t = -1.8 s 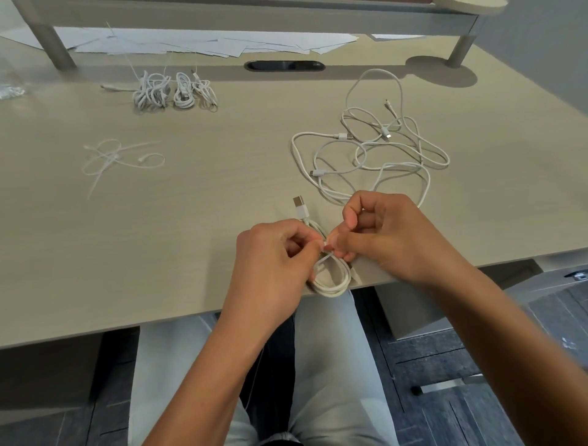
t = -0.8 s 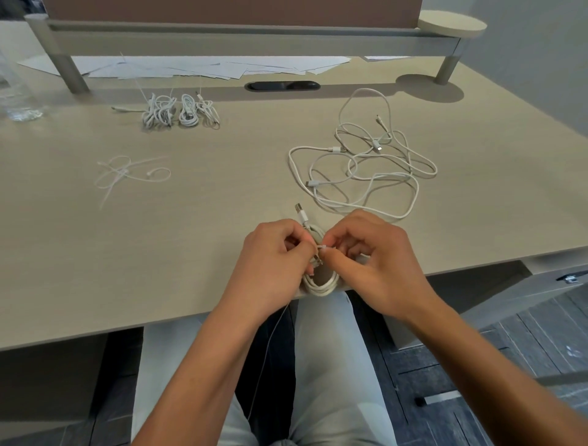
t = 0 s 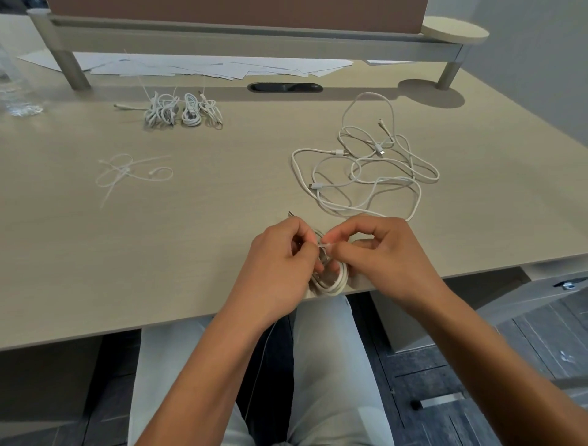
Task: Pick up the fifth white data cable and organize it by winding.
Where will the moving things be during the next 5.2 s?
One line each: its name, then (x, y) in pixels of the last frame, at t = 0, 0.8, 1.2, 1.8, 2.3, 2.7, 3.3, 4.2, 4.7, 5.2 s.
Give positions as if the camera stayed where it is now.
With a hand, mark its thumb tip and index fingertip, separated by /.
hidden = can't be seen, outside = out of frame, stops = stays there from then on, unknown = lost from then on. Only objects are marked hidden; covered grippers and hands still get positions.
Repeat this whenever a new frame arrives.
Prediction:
coiled white data cable with zip tie: (328, 263) (329, 262) (340, 263) (326, 266) (336, 240) (341, 244) (334, 244) (323, 238) (253, 126) (226, 102)
left hand: (307, 247)/(319, 250) (316, 236)/(322, 258) (320, 240)/(331, 258) (280, 251)/(284, 275) (318, 217)/(317, 245) (323, 230)/(326, 250) (304, 231)/(299, 255) (300, 235)/(304, 248) (216, 136)/(203, 138) (208, 114)/(210, 128)
right hand: (331, 250)/(328, 246) (328, 245)/(330, 242) (336, 241)/(335, 241) (334, 259)/(335, 258) (338, 233)/(337, 233) (337, 234)/(332, 233) (335, 241)/(336, 240) (321, 247)/(333, 242) (248, 125)/(255, 125) (230, 103)/(234, 108)

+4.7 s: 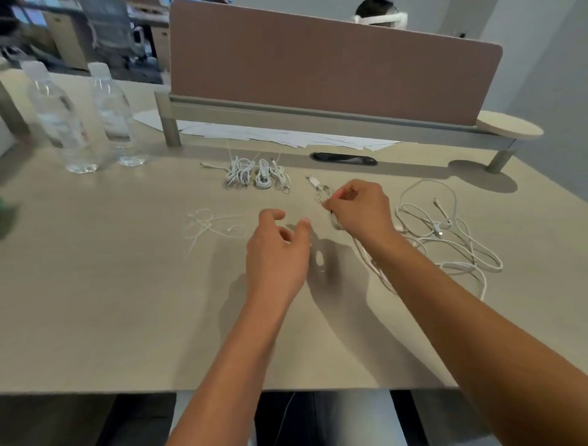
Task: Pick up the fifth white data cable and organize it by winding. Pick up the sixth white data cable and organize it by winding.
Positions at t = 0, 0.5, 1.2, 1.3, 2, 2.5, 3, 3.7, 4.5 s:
coiled white data cable with zip tie: (329, 202) (295, 170) (298, 174) stops
long white USB data cable: (441, 267) (441, 267) (441, 267) (441, 267) (431, 278) (441, 276) (479, 274) (527, 218) (575, 161)
left hand: (305, 215)/(290, 212) (290, 187)/(289, 199) (344, 202)/(343, 215) (371, 207)/(368, 221) (383, 228)/(390, 226) (394, 179)/(397, 178) (435, 109)/(445, 97) (399, 139)/(389, 154) (447, 134)/(441, 146)
right hand: (324, 200)/(330, 202) (299, 172)/(301, 176) (387, 177)/(380, 183) (430, 187)/(421, 192) (471, 236)/(467, 241) (421, 224)/(421, 236) (401, 259)/(405, 264) (525, 204)/(514, 216) (524, 185)/(526, 191)

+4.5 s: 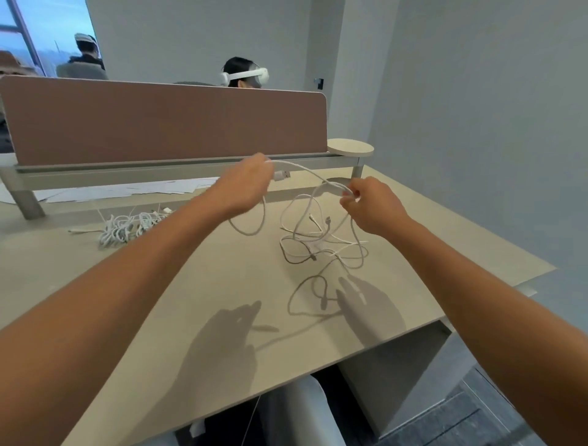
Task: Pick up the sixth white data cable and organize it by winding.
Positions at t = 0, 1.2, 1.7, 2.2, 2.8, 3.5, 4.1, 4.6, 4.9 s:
long white USB data cable: (317, 179) (299, 146) (257, 153) (309, 190) (328, 204) (328, 111) (298, 175) (290, 229) (282, 240)
left hand: (265, 169)/(270, 177) outside outside/(197, 9) (330, 154)/(335, 136) (340, 171)/(342, 184) (279, 90)/(290, 94) (306, 161)/(312, 168) (270, 165)/(289, 176) (255, 156)/(283, 185)
right hand: (339, 194)/(344, 197) (307, 236)/(303, 213) (363, 186)/(351, 205) (331, 140)/(326, 157) (389, 141)/(372, 151) (348, 171)/(339, 184) (348, 115)/(339, 133) (383, 246)/(380, 253) (360, 212)/(356, 216)

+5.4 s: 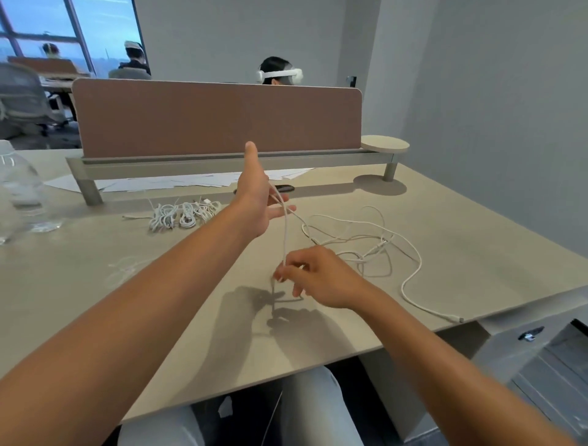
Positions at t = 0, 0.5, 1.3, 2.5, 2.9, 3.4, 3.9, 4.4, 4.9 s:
long white USB data cable: (294, 225) (297, 168) (301, 187) (257, 197) (277, 206) (265, 205) (271, 209) (284, 210) (277, 209)
left hand: (253, 145)/(272, 175) (260, 159)/(268, 157) (309, 153)/(339, 185) (242, 161)/(281, 175) (263, 173)/(289, 200) (250, 174)/(279, 194) (256, 179)/(286, 198) (269, 188)/(294, 210) (262, 187)/(286, 207)
right hand: (283, 266)/(280, 280) (339, 173)/(323, 186) (338, 143)/(329, 129) (277, 214)/(289, 231) (277, 205)/(287, 206) (314, 183)/(307, 208) (311, 168)/(303, 184) (297, 166)/(299, 175) (290, 172)/(284, 184)

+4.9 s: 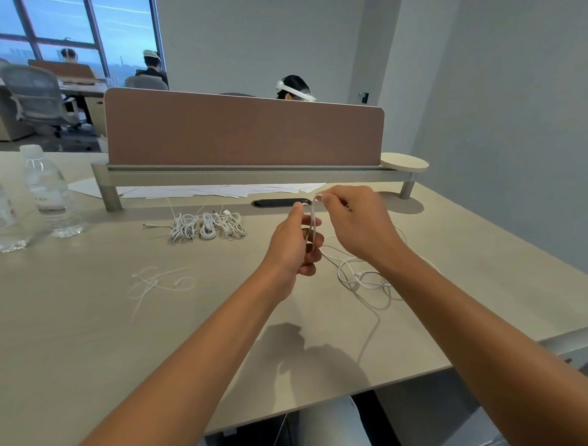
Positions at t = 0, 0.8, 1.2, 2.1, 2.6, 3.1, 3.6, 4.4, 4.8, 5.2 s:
long white USB data cable: (311, 228) (310, 231) (305, 224) (289, 215) (308, 227) (303, 226) (310, 237) (317, 243) (311, 246) (314, 248)
left hand: (297, 205)/(320, 226) (298, 197)/(330, 219) (291, 199)/(316, 210) (278, 185)/(308, 196) (298, 196)/(319, 214) (282, 200)/(312, 224) (295, 204)/(321, 234) (305, 212)/(324, 241) (299, 215)/(318, 243) (297, 220)/(322, 246)
right hand: (327, 191)/(319, 203) (310, 217)/(303, 215) (321, 222)/(324, 229) (333, 248)/(337, 257) (323, 220)/(327, 226) (304, 220)/(320, 215) (332, 207)/(327, 225) (346, 209)/(342, 228) (331, 214)/(317, 225) (319, 223)/(308, 220)

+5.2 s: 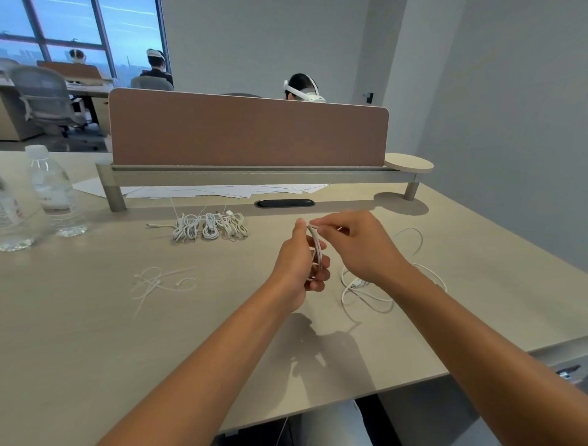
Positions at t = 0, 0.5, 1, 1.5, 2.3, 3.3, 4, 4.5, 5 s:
long white USB data cable: (316, 250) (317, 254) (317, 245) (306, 227) (292, 218) (313, 230) (312, 230) (300, 223) (311, 231)
left hand: (299, 221)/(324, 248) (303, 216)/(335, 242) (301, 217)/(325, 238) (282, 200)/(314, 213) (267, 188)/(298, 197) (301, 194)/(324, 218) (301, 192)/(324, 220) (284, 190)/(312, 214) (301, 197)/(326, 226)
right hand: (321, 225)/(310, 221) (315, 233)/(307, 230) (315, 239)/(328, 234) (313, 252)/(316, 261) (329, 252)/(325, 279) (313, 221)/(320, 223) (313, 234)/(317, 233) (343, 209)/(339, 227) (325, 203)/(323, 212)

